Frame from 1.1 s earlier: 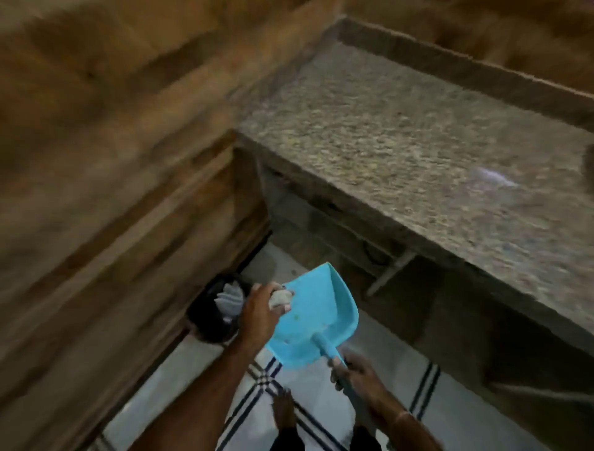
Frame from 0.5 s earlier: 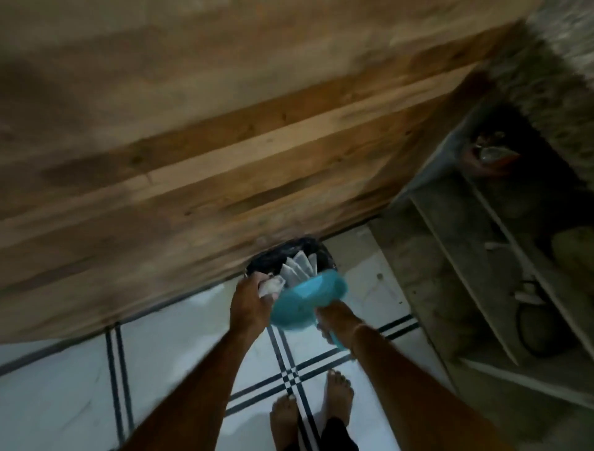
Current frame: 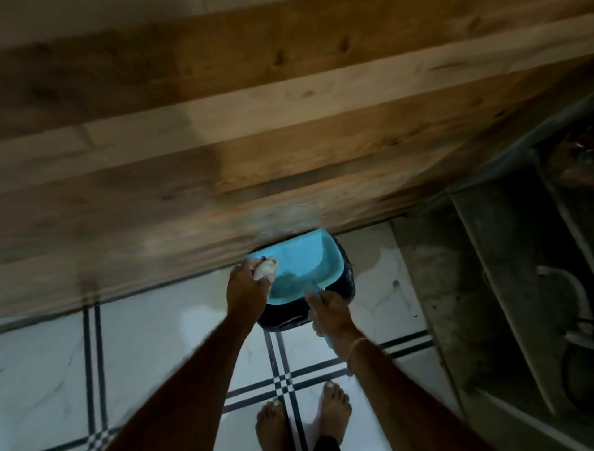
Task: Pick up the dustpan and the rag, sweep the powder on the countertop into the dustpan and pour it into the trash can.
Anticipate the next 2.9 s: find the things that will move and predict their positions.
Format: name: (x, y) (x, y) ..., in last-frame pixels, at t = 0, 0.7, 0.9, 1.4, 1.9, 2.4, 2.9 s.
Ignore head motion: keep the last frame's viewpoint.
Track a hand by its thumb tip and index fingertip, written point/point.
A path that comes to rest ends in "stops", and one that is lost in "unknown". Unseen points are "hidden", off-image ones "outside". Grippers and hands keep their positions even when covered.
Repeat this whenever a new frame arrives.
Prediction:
off-white rag: (265, 270) (267, 293) (291, 319) outside hidden hidden outside
left hand: (273, 272)/(265, 266) (275, 296)/(268, 288) (294, 313)/(290, 303) unknown
right hand: (310, 294)/(310, 304) (306, 308)/(321, 295) (303, 317)/(311, 276) unknown

